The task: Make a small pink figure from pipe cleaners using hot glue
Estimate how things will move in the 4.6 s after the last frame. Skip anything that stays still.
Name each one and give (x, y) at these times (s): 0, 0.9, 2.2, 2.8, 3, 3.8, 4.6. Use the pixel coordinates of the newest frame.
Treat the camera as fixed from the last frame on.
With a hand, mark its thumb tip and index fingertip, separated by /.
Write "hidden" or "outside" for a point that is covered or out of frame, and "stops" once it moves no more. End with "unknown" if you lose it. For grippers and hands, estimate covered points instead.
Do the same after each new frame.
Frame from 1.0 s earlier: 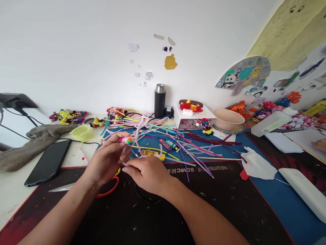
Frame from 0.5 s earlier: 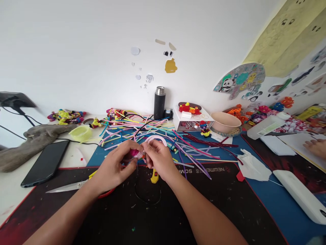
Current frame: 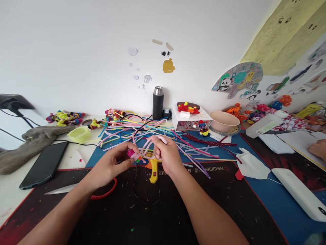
pink pipe cleaner figure with pale pink strands: (134, 157) (127, 154) (131, 161) (135, 156) (137, 159) (144, 171) (128, 152)
left hand: (138, 157)/(138, 154) (133, 155)/(131, 155) (133, 163)/(135, 159) (138, 159)/(137, 154) (138, 161)/(138, 155) (144, 175)/(145, 171) (122, 151)/(126, 150)
right hand: (152, 135)/(151, 142) (155, 132)/(153, 143) (157, 134)/(153, 143) (161, 129)/(158, 137) (162, 128)/(158, 136) (157, 131)/(155, 140) (154, 133)/(154, 136)

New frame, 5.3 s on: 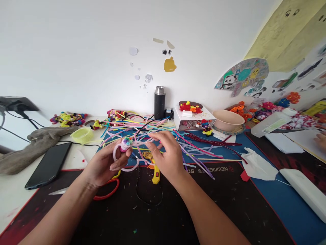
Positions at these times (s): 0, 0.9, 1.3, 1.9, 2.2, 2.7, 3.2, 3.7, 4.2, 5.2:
pink pipe cleaner figure with pale pink strands: (125, 145) (134, 147) (133, 148) (131, 144) (128, 140) (135, 146) (135, 150) (136, 149) (136, 149) (136, 152)
left hand: (124, 142)/(130, 155) (134, 150)/(138, 155) (132, 144)/(136, 163) (133, 141)/(134, 153) (131, 138)/(132, 143) (138, 145)/(138, 151) (137, 145)/(136, 156) (137, 145)/(138, 155) (137, 145)/(137, 154) (145, 151)/(139, 150)
right hand: (148, 141)/(147, 137) (142, 147)/(141, 152) (143, 146)/(143, 156) (142, 147)/(142, 145) (145, 144)/(143, 144) (141, 148)/(141, 154) (141, 148)/(142, 157) (142, 147)/(143, 154) stops

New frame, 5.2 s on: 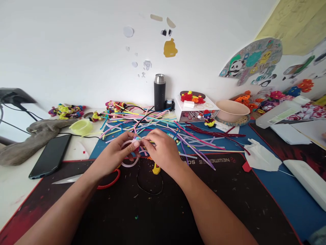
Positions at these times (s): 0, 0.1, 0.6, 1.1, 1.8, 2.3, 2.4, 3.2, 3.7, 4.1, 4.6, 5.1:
pink pipe cleaner figure with pale pink strands: (136, 143) (136, 142) (124, 134) (128, 138) (131, 141) (130, 141) (131, 141) (132, 146) (133, 146) (133, 146) (129, 145) (130, 140)
left hand: (144, 142)/(139, 141) (143, 143)/(138, 141) (127, 130)/(125, 132) (130, 135)/(128, 133) (134, 139)/(131, 136) (133, 138)/(130, 135) (134, 138)/(131, 136) (135, 141)/(135, 139) (134, 141)/(136, 139) (134, 142)/(136, 141) (132, 141)/(134, 141) (128, 141)/(130, 134)
right hand: (143, 139)/(142, 143) (142, 140)/(142, 144) (147, 134)/(143, 139) (138, 140)/(139, 137) (139, 139)/(142, 137) (139, 139)/(141, 139) (138, 140)/(139, 138) (136, 141)/(139, 157) (138, 139)/(141, 155) (139, 139)/(143, 154) (142, 136)/(147, 151) (142, 140)/(143, 152)

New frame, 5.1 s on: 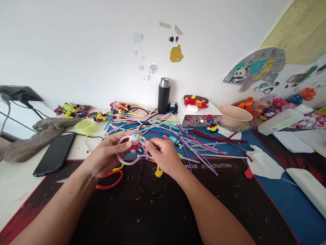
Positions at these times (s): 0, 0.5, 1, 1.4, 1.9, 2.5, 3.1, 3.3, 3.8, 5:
pink pipe cleaner figure with pale pink strands: (134, 142) (132, 138) (139, 145) (139, 143) (139, 144) (140, 145) (137, 141) (135, 138) (133, 138) (141, 148)
left hand: (134, 143)/(135, 136) (134, 138)/(132, 130) (145, 152)/(139, 142) (144, 147)/(140, 139) (145, 146)/(140, 141) (143, 144)/(141, 137) (138, 143)/(134, 137) (136, 140)/(133, 135) (135, 136)/(132, 133) (142, 147)/(143, 146)
right hand: (146, 142)/(147, 154) (152, 136)/(151, 140) (139, 143)/(139, 143) (141, 141)/(142, 142) (139, 143)/(142, 143) (141, 141)/(143, 143) (137, 146)/(140, 145) (139, 146)/(142, 152) (140, 145)/(142, 152) (146, 144)/(146, 148)

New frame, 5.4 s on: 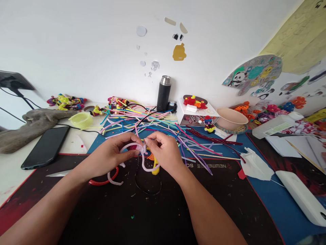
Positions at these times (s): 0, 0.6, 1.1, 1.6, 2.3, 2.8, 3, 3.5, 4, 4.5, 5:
pink pipe cleaner figure with pale pink strands: (141, 147) (139, 143) (139, 138) (141, 140) (140, 141) (134, 137) (133, 135) (134, 138) (137, 141) (140, 144) (141, 145)
left hand: (142, 151)/(144, 146) (142, 145)/(138, 140) (140, 139)/(137, 134) (143, 140)/(143, 136) (146, 141)/(142, 140) (140, 136)/(137, 134) (137, 133)/(133, 131) (137, 135)/(135, 133) (140, 139)/(142, 139) (141, 144)/(143, 140) (141, 148)/(143, 143)
right hand: (145, 139)/(145, 144) (141, 136)/(143, 144) (141, 138)/(142, 145) (142, 141)/(141, 146) (141, 143)/(140, 150) unknown

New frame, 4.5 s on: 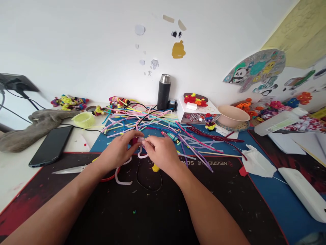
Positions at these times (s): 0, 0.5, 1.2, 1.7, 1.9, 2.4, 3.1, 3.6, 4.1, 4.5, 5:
pink pipe cleaner figure with pale pink strands: (140, 142) (142, 143) (143, 143) (142, 141) (143, 140) (142, 141) (136, 135) (135, 137) (139, 142) (140, 143) (141, 144)
left hand: (142, 141)/(143, 138) (142, 145)/(144, 141) (145, 146)/(142, 140) (144, 145)/(139, 139) (145, 141)/(141, 135) (145, 143)/(145, 138) (145, 136)/(139, 131) (138, 135)/(139, 132) (138, 140)/(143, 138) (139, 144)/(144, 134) (139, 146)/(143, 134)
right hand: (143, 141)/(143, 146) (147, 139)/(145, 143) (146, 136)/(145, 140) (145, 132)/(151, 141) (145, 132)/(150, 139) (145, 133)/(149, 140) (140, 139)/(142, 142) (139, 143)/(139, 145) (141, 142)/(140, 147) (144, 142)/(143, 147) (144, 140)/(143, 144)

